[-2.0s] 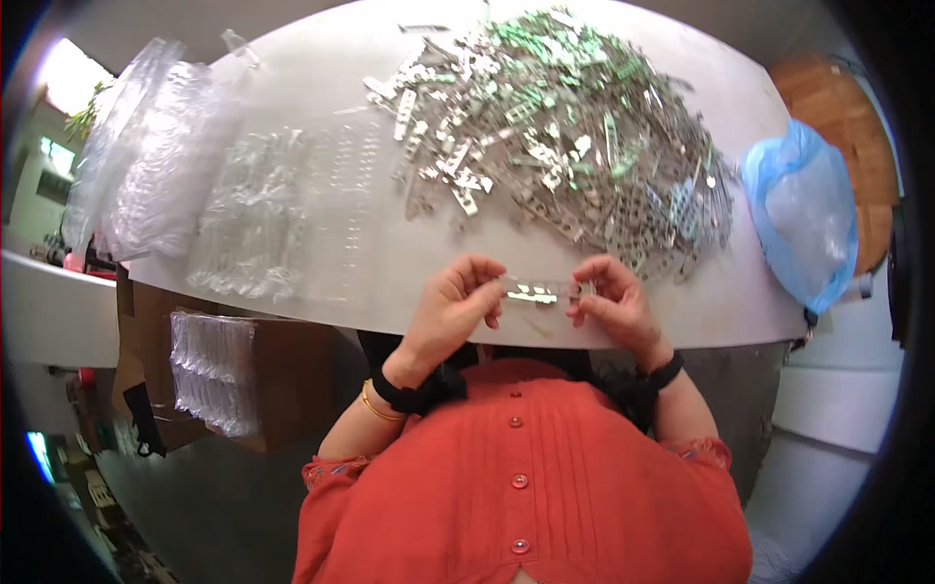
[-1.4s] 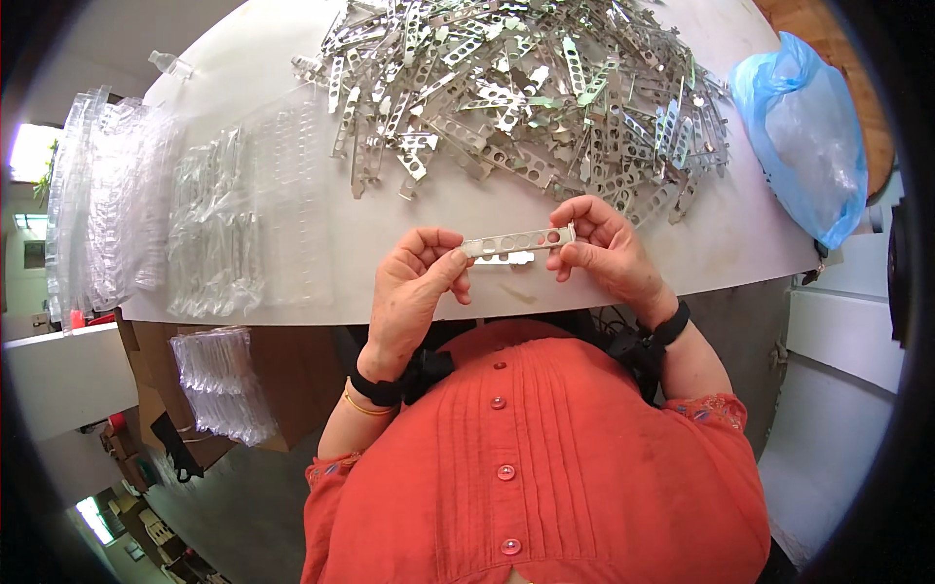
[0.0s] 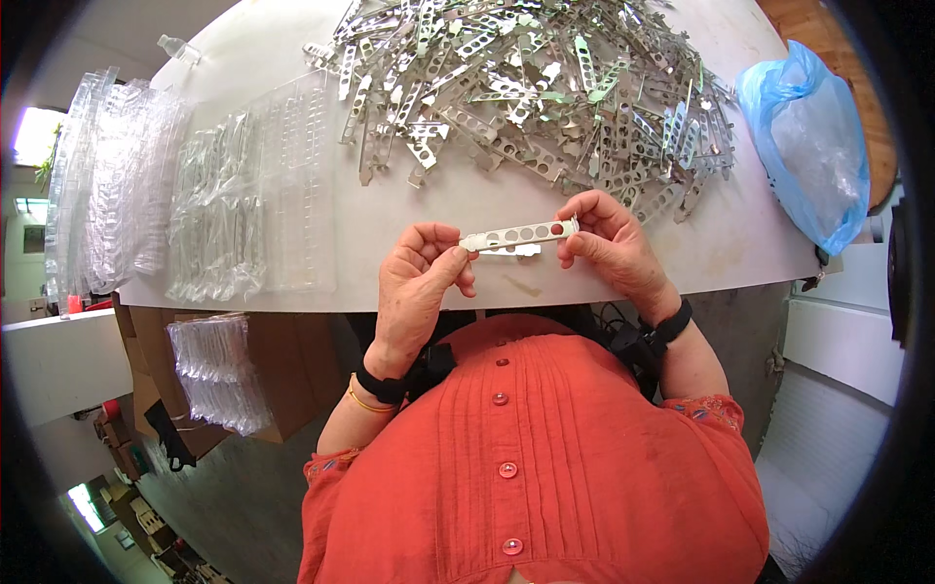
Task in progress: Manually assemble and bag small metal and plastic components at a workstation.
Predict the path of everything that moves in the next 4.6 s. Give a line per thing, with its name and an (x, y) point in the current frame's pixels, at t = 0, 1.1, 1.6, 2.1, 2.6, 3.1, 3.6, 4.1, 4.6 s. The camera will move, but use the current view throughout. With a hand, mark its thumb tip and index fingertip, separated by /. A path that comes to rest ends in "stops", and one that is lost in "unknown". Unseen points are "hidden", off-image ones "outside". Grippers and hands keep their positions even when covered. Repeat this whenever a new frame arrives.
left hand: (461, 248)/(457, 234) (462, 248)/(453, 236) (461, 249)/(454, 235) (464, 250)/(466, 232) (463, 243)/(469, 234) (451, 237)/(460, 228) (450, 239)/(456, 231) (457, 242)/(461, 234) (465, 233)/(474, 226)
right hand: (573, 239)/(567, 216) (573, 238)/(567, 215) (571, 242)/(567, 218) (572, 242)/(565, 218) (584, 223)/(567, 220) stops

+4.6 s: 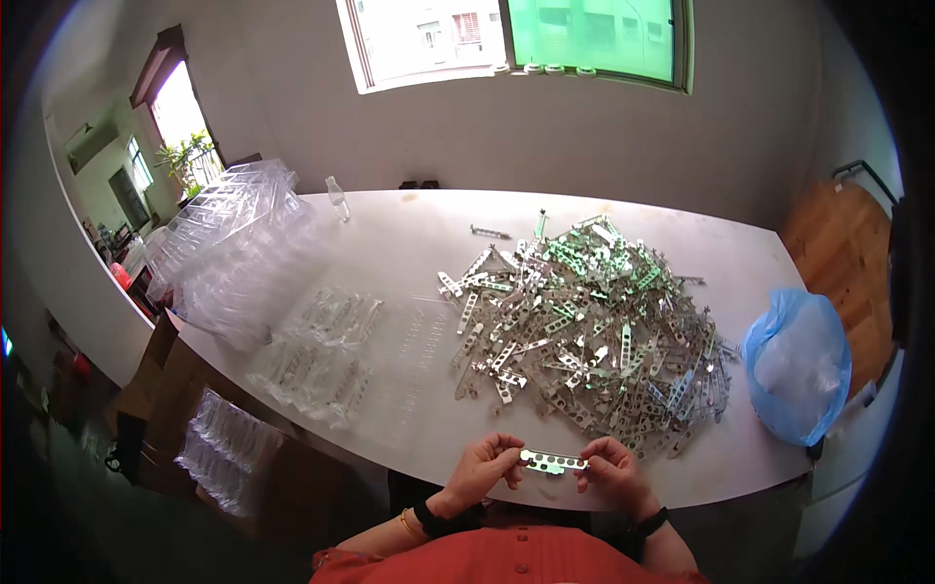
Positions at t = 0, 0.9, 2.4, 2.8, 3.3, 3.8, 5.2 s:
perforated metal bracket: (552, 460) (562, 471) (587, 452) (588, 455) (584, 457) (586, 456) (565, 457)
perforated metal bracket: (542, 469) (542, 469) (540, 463) (515, 454) (512, 454) (524, 451) (526, 456)
left hand: (515, 449)/(522, 447) (534, 459)/(540, 457) (526, 468)/(526, 463) (509, 461)/(501, 457) (507, 462)/(498, 455) (522, 448)/(520, 455) (525, 441)/(525, 444)

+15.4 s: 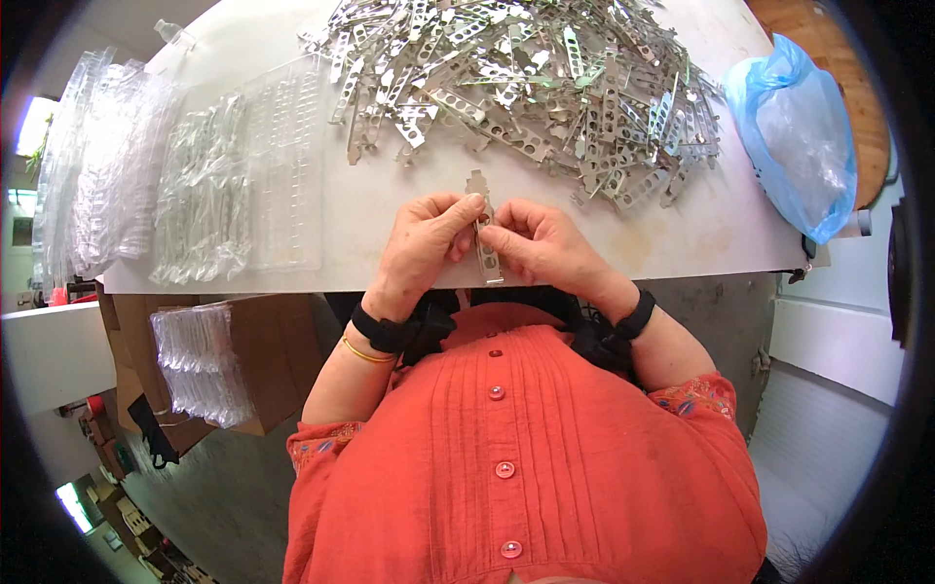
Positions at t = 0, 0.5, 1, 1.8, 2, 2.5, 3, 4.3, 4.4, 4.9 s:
perforated metal bracket: (485, 231) (497, 218) (499, 218) (505, 215) (503, 216) (501, 218) hidden hidden hidden (500, 220)
left hand: (474, 197)/(482, 218) (474, 204)/(482, 210) (479, 200)/(467, 193) (465, 192)/(474, 204) stops
right hand: (492, 227)/(496, 240) (499, 220)/(503, 230) (499, 223)/(509, 233) (506, 212)/(506, 219) (504, 216)/(504, 222) (501, 219)/(504, 227) unknown

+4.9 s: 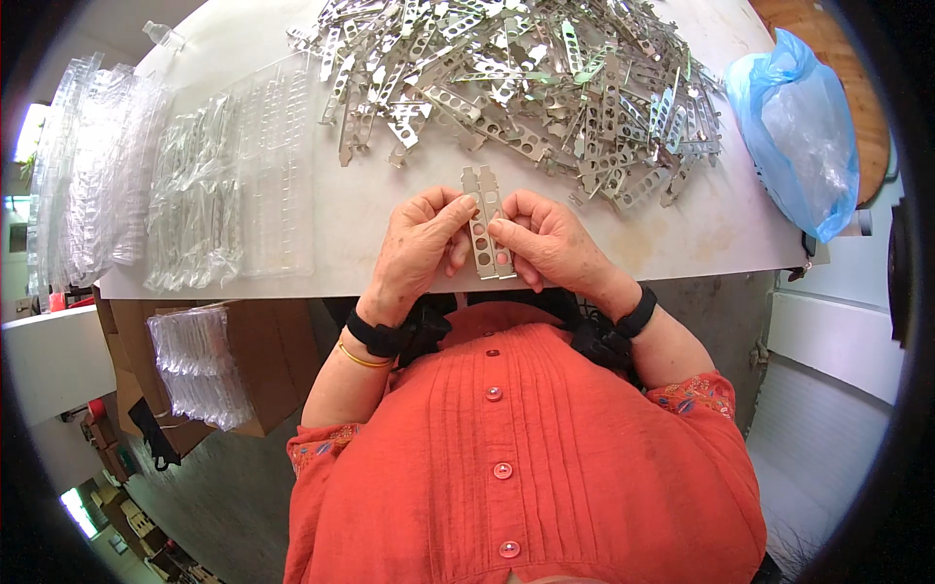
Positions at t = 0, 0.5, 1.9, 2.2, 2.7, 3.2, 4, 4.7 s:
left hand: (467, 198)/(473, 212) (469, 198)/(474, 212) (466, 194)/(471, 206) (467, 192)/(471, 207) (461, 189)/(467, 199) (467, 204)/(458, 198) (476, 198)/(472, 202) (477, 198)/(476, 206)
right hand: (496, 225)/(499, 232) (496, 223)/(501, 233) (506, 214)/(509, 222) (507, 212)/(513, 220) (507, 212)/(509, 219) (511, 210)/(508, 221) (505, 217)/(503, 225) (502, 215)/(497, 221)

